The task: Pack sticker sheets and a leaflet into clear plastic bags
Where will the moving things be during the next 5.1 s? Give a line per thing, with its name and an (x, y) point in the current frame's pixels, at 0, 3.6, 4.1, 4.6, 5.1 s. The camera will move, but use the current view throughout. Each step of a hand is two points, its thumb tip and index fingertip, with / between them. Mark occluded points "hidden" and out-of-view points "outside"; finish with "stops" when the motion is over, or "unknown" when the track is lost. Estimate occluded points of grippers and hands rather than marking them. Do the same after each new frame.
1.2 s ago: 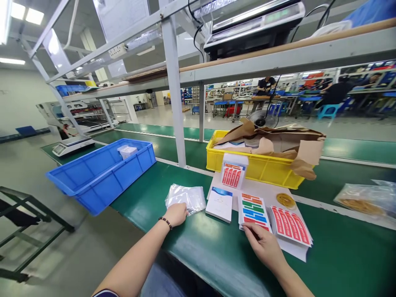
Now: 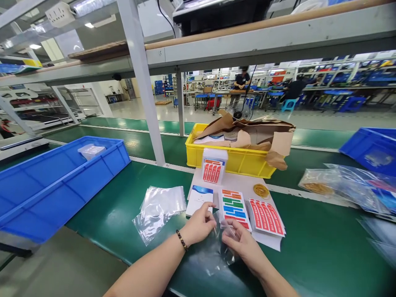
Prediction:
clear plastic bag: (217, 250) (236, 285) (220, 286) (228, 267) (249, 278)
white and blue leaflet: (199, 199) (199, 199) (198, 201) (209, 205) (227, 255)
left hand: (215, 223)/(217, 207) (235, 271)/(221, 274) (224, 270)/(224, 274) (211, 218)/(230, 235) (223, 251)/(233, 243)
right hand: (222, 233)/(221, 225) (253, 220)/(246, 218) (202, 220)/(199, 204) (225, 213)/(217, 207) (239, 221)/(235, 204)

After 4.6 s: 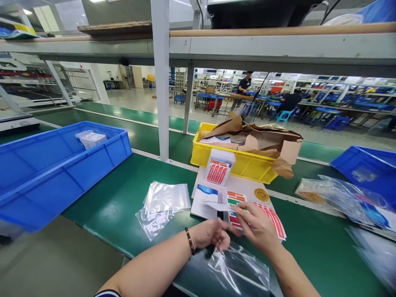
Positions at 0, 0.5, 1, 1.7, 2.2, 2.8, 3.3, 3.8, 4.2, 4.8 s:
clear plastic bag: (240, 270) (263, 282) (259, 274) (259, 279) (258, 281) (259, 278) (260, 277) (240, 281) (236, 284) (227, 280)
white and blue leaflet: (218, 206) (237, 257) (236, 251) (246, 254) (246, 252) (216, 234) (247, 252) (258, 234) (258, 229) (256, 239)
multicolored sticker sheet: (236, 206) (236, 206) (246, 207) (228, 243) (227, 242) (222, 229) (230, 241) hidden hidden hidden
red sticker sheet: (272, 219) (272, 219) (272, 219) (267, 220) (267, 216) (226, 227) (231, 238) (248, 223) (248, 220) (246, 227)
left hand: (224, 220)/(240, 237) (236, 253)/(243, 246) (230, 228)/(237, 236) (231, 233)/(235, 227) (231, 231)/(233, 225) (223, 211)/(230, 216) (236, 233)/(238, 229) (232, 245)/(234, 235) (237, 248)/(240, 253) (233, 240)/(235, 244)
right hand: (237, 216)/(228, 209) (247, 224)/(243, 207) (257, 222)/(249, 214) (265, 232)/(265, 223) (274, 229)/(266, 225) (230, 247)/(221, 242) (244, 226)/(244, 230) (263, 219)/(263, 218) (264, 217)/(264, 214) (257, 220)/(259, 211)

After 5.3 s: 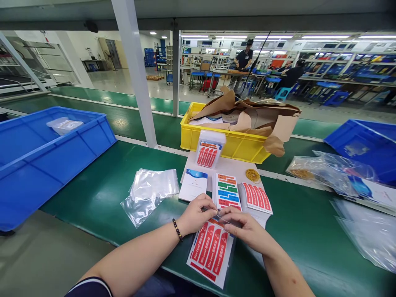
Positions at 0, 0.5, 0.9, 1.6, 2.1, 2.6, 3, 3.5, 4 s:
red sticker sheet: (210, 248) (214, 247) (214, 249) (214, 256) stops
clear plastic bag: hidden hidden hidden hidden (154, 188) (183, 221) (210, 225) (200, 217) (215, 225)
left hand: (217, 212)/(219, 213) (217, 212)/(214, 214) (218, 215)/(216, 216) (214, 209)/(217, 211) (168, 194)/(164, 197) (180, 216)/(178, 219) (219, 206)/(214, 215) (220, 213)/(215, 220) (212, 208)/(209, 218)
right hand: (225, 223)/(221, 224) (227, 217)/(222, 210) (223, 216)/(226, 221) (231, 211)/(229, 211) (232, 210)/(230, 209) (218, 218)/(206, 222) (221, 218)/(212, 205) (220, 215)/(218, 223) (216, 217)/(217, 208)

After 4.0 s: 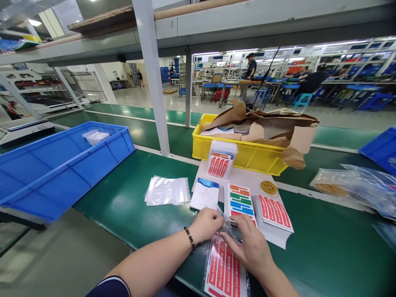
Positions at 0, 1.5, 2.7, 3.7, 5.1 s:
clear plastic bag: (226, 238) (233, 257) (239, 274) (246, 286) hidden
white and blue leaflet: (205, 194) (226, 208) (234, 239) (253, 257) (212, 231)
multicolored sticker sheet: (241, 203) (241, 203) (240, 202) (234, 241) (224, 224)
red sticker sheet: (274, 212) (274, 212) (274, 212) (274, 212) (227, 218)
left hand: (223, 220)/(221, 230) (210, 196)/(232, 214) (232, 229)/(238, 226) (235, 232)/(241, 226) (221, 206)/(230, 210)
right hand: (228, 229)/(228, 220) (239, 219)/(229, 213) (245, 191)/(247, 192) (249, 214)/(247, 219) (226, 236)/(218, 227)

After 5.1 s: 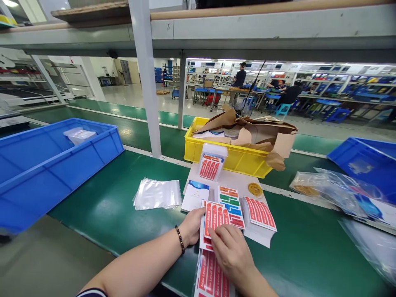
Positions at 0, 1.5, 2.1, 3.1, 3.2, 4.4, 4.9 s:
clear plastic bag: hidden (199, 267) (218, 262) (215, 266) stops
white and blue leaflet: (202, 233) (240, 234) hidden hidden hidden hidden hidden
red sticker sheet: (217, 219) (227, 224) (217, 260) (214, 265) stops
clear plastic bag: hidden hidden hidden (160, 194) (160, 194) (158, 195) (215, 233)
left hand: (212, 207)/(220, 212) (220, 231)/(221, 233) (220, 225)/(217, 223) (209, 208)/(212, 207) (207, 206)/(211, 205) (169, 194)/(168, 199) (221, 219)/(213, 229)
right hand: (216, 238)/(209, 229) (240, 215)/(238, 206) (229, 229)/(223, 217) (232, 221)/(230, 215) (221, 232)/(218, 222) (216, 227)/(210, 225) (221, 224)/(214, 213)

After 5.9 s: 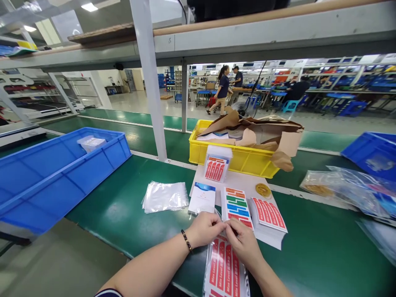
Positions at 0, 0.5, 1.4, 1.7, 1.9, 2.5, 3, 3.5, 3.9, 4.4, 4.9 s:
clear plastic bag: (213, 227) (213, 227) (211, 268) (212, 253) (220, 256) (234, 270) (239, 274) (245, 276) (251, 276) (257, 270) hidden
white and blue leaflet: (202, 198) (202, 198) (201, 199) (209, 197) (221, 220) (226, 243) (226, 250) (227, 251) (227, 254) (229, 251) (222, 240)
multicolored sticker sheet: (238, 207) (238, 207) (238, 207) (238, 207) (238, 207) (239, 205) (239, 206) (240, 206) (242, 204) (242, 204) (246, 238)
left hand: (224, 224)/(218, 232) (215, 210)/(215, 220) (227, 272)/(226, 269) (210, 206)/(228, 225) (212, 205)/(222, 216) (225, 230)/(230, 230) (226, 232)/(231, 236) (227, 237)/(231, 239) (229, 242)/(233, 245) (230, 243)/(235, 248) (221, 212)/(234, 222)
right hand: (226, 225)/(223, 233) (226, 227)/(220, 222) (205, 216)/(200, 204) (224, 208)/(217, 203) (237, 217)/(229, 218) (241, 198)/(242, 194) (241, 199)/(242, 193) (245, 187)/(248, 191) (250, 179)/(249, 183) (253, 179)/(253, 184) (257, 207)/(262, 221)

